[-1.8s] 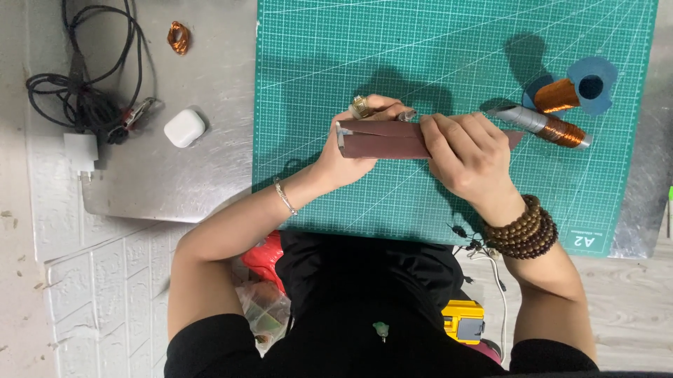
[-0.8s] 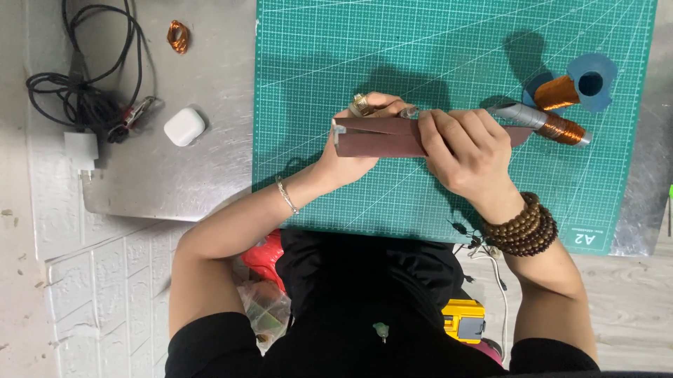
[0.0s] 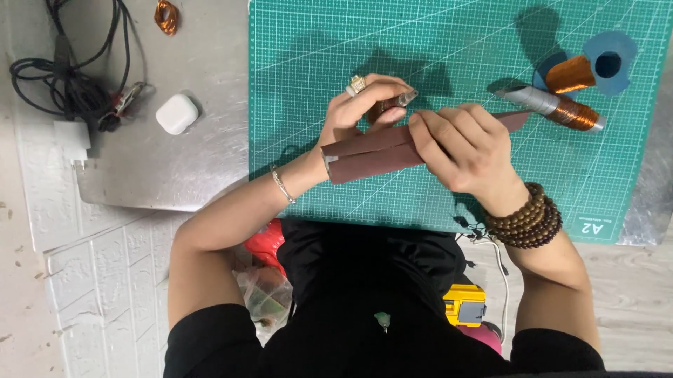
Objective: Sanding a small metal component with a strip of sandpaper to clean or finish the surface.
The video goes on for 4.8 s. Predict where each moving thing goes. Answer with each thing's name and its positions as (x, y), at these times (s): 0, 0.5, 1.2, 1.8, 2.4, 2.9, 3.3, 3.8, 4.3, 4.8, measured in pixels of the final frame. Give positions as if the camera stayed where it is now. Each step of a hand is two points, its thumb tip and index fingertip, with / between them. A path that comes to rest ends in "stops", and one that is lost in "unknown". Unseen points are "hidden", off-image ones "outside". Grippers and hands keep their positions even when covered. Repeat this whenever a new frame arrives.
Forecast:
folded maroon sandpaper strip: (414, 144) (418, 134) (427, 130) (428, 125) (421, 129) (414, 134) (409, 132) (437, 115) (492, 87) (434, 77)
small metal component with copper winding: (397, 102) (398, 105) (407, 114) (408, 110) (408, 107) (408, 109) (402, 105) (397, 95) (395, 86) (393, 98)
left hand: (399, 110)/(407, 95) (405, 123)/(408, 99) (405, 120)/(413, 104) (400, 115)/(416, 103) (397, 140)/(410, 98) (400, 137)/(410, 108) (405, 124)/(406, 107) (401, 123)/(396, 97) (392, 94)/(410, 82) (401, 101)/(408, 93)
right hand: (426, 129)/(413, 120) (427, 120)/(422, 117) (423, 123)/(418, 121) (436, 109)/(412, 114) (425, 124)/(414, 117) (433, 123)/(415, 118) (422, 113)/(413, 112) (439, 99)/(438, 98) (478, 89)/(482, 75) (426, 81)/(431, 88)

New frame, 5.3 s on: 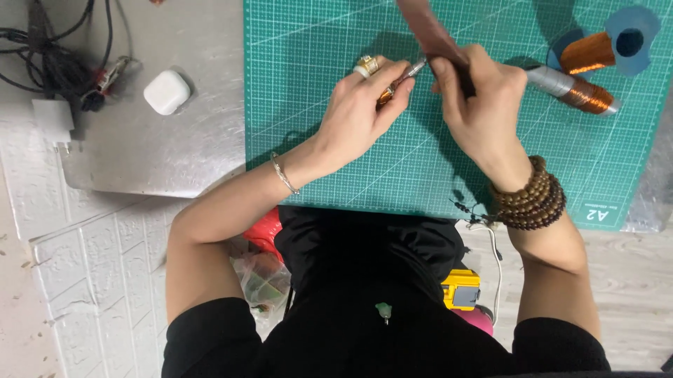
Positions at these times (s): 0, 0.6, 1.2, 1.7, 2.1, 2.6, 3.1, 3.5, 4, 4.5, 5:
folded maroon sandpaper strip: (451, 55) (424, 57) (433, 56) (436, 51) (430, 58) (430, 55) (435, 52) (475, 42) (458, 112) (445, 125) (456, 122)
small metal component with copper winding: (401, 81) (393, 86) (395, 83) (396, 83) (394, 86) (394, 84) (396, 85) (398, 75) (382, 91) (407, 92) (418, 115)
left hand: (409, 82)/(411, 68) (408, 83)/(407, 74) (409, 83)/(408, 71) (408, 85)/(408, 76) (410, 86)/(409, 80) (410, 84)/(409, 76) (409, 86)/(410, 79) (407, 79)/(411, 73) (401, 88)/(425, 72) (397, 96)/(425, 87) (406, 116)/(432, 105)
right hand: (439, 60)/(444, 69) (423, 64)/(428, 81) (426, 61)/(435, 79) (434, 61)/(440, 76) (425, 68)/(433, 83) (429, 65)/(433, 78) (433, 63)/(440, 78) (461, 46)/(467, 61) (467, 122)/(442, 89) (439, 113)/(429, 117) (437, 120)/(428, 132)

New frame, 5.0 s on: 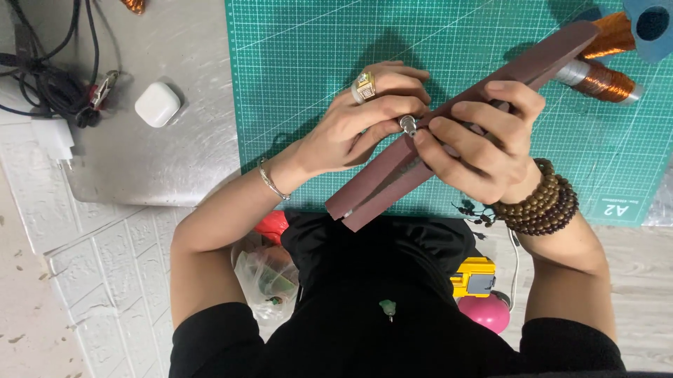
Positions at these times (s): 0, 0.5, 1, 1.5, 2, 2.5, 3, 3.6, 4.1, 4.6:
folded maroon sandpaper strip: (450, 128) (447, 129) (436, 141) (436, 152) (401, 142) (410, 113) (404, 103) (407, 80) (409, 62) (408, 59)
small metal component with copper winding: (407, 124) (410, 120) (412, 122) (408, 120) (415, 96) (415, 77) hidden hidden hidden (405, 66)
left hand: (392, 127)/(423, 111) (395, 124)/(420, 112) (398, 123)/(420, 111) (394, 125)/(418, 118) (404, 101)/(419, 94) (396, 97)/(416, 80) (401, 91)/(415, 72) (411, 90)/(415, 79) (415, 86)/(407, 80) (405, 77)/(401, 68)
right hand: (430, 127)/(420, 139) (433, 121)/(424, 129) (426, 132)/(419, 136) (427, 148)/(419, 155) (421, 132)/(395, 122) (421, 101)/(410, 93) (416, 91)/(410, 88) (417, 83)/(421, 78) (416, 72)/(422, 65) (415, 70)/(422, 64)

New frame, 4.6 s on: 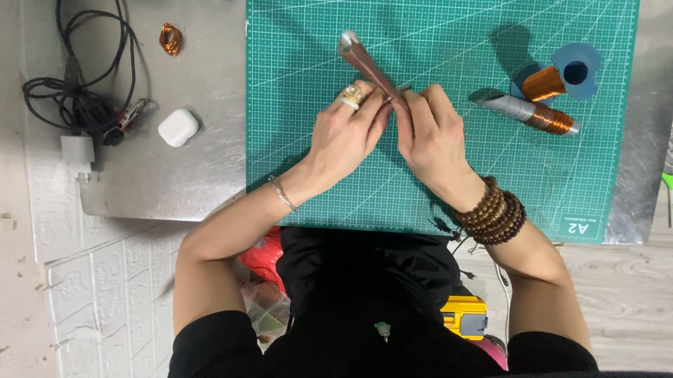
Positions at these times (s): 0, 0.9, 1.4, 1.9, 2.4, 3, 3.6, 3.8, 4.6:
folded maroon sandpaper strip: (391, 92) (438, 82) (396, 129) (381, 124) (389, 123) (385, 124) (387, 121) (389, 126) (393, 120)
small metal component with copper winding: (389, 98) (371, 94) (375, 104) (389, 107) stops
left hand: (390, 106)/(387, 100) (375, 98)/(374, 83) (375, 104)/(387, 98) (378, 96)/(385, 94) (386, 101)/(392, 97) (389, 111)/(394, 106) (389, 115)/(393, 101) (393, 122)/(397, 104) (386, 106)/(395, 98)
right hand: (397, 100)/(403, 97) (435, 91)/(435, 93) (411, 115)/(404, 115) (402, 115)/(390, 113) (406, 111)/(396, 110) (404, 108)/(394, 110) (411, 109)/(394, 105) (403, 111)/(399, 107) (413, 109)/(403, 98)

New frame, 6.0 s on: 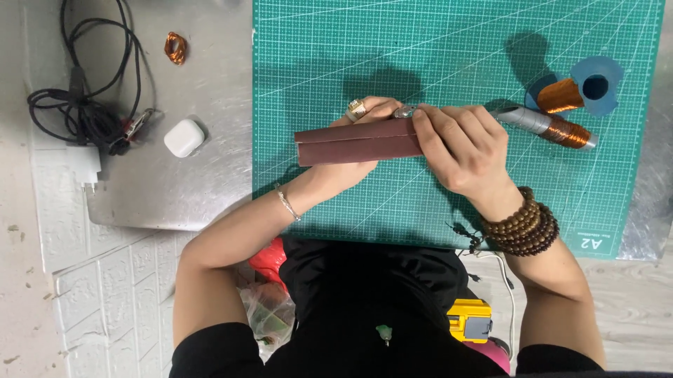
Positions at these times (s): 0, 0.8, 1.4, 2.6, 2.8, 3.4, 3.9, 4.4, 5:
folded maroon sandpaper strip: (400, 139) (482, 93) (483, 90) (401, 139) (399, 139) (406, 144) (453, 114) (445, 90) (449, 97)
small metal component with copper winding: (402, 112) (380, 109) (387, 117) (402, 114) (399, 113) (402, 118) (380, 117) (376, 127) (381, 132)
left hand: (396, 127)/(402, 109) (380, 113)/(394, 103) (390, 121)/(401, 105) (376, 99)/(388, 112) (377, 101)/(391, 111) (395, 115)/(405, 116) (389, 119)/(397, 114) (400, 125)/(400, 121) (406, 130)/(398, 130)
right hand: (427, 126)/(414, 114) (449, 115)/(445, 118) (468, 102)/(457, 99) (413, 120)/(410, 118) (403, 137)/(407, 122) (414, 131)/(413, 123) (430, 128)/(433, 139) (412, 118)/(410, 120) (423, 109)/(426, 119)

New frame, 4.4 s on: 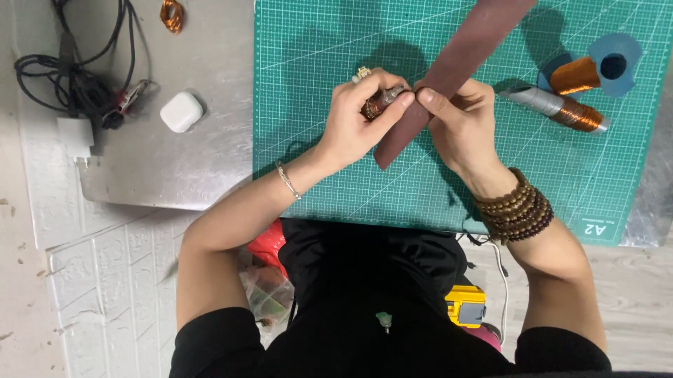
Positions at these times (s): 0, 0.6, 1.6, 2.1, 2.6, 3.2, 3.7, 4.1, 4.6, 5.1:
folded maroon sandpaper strip: (457, 61) (462, 69) (474, 61) (475, 63) (486, 63) (478, 43) (482, 66) (440, 130) (421, 131) (420, 141)
small metal component with copper winding: (384, 100) (388, 105) (384, 103) (386, 107) (388, 101) (375, 92) (373, 95) (363, 97) (363, 89) (353, 88)
left hand: (410, 97)/(409, 93) (415, 103)/(406, 104) (413, 104)/(406, 104) (415, 112)/(410, 111) (414, 103)/(394, 114) (402, 92)/(378, 110) (405, 99)/(406, 105) (398, 101)/(408, 87) (392, 90)/(395, 88) (386, 79)/(386, 93)
right hand: (421, 91)/(419, 94) (434, 82)/(436, 92) (420, 96)/(416, 95) (417, 97)/(419, 97) (423, 91)/(425, 91) (453, 74)/(446, 97) (429, 80)/(424, 72) (415, 109)/(421, 134) (398, 100)/(391, 129) (394, 111)/(388, 139)

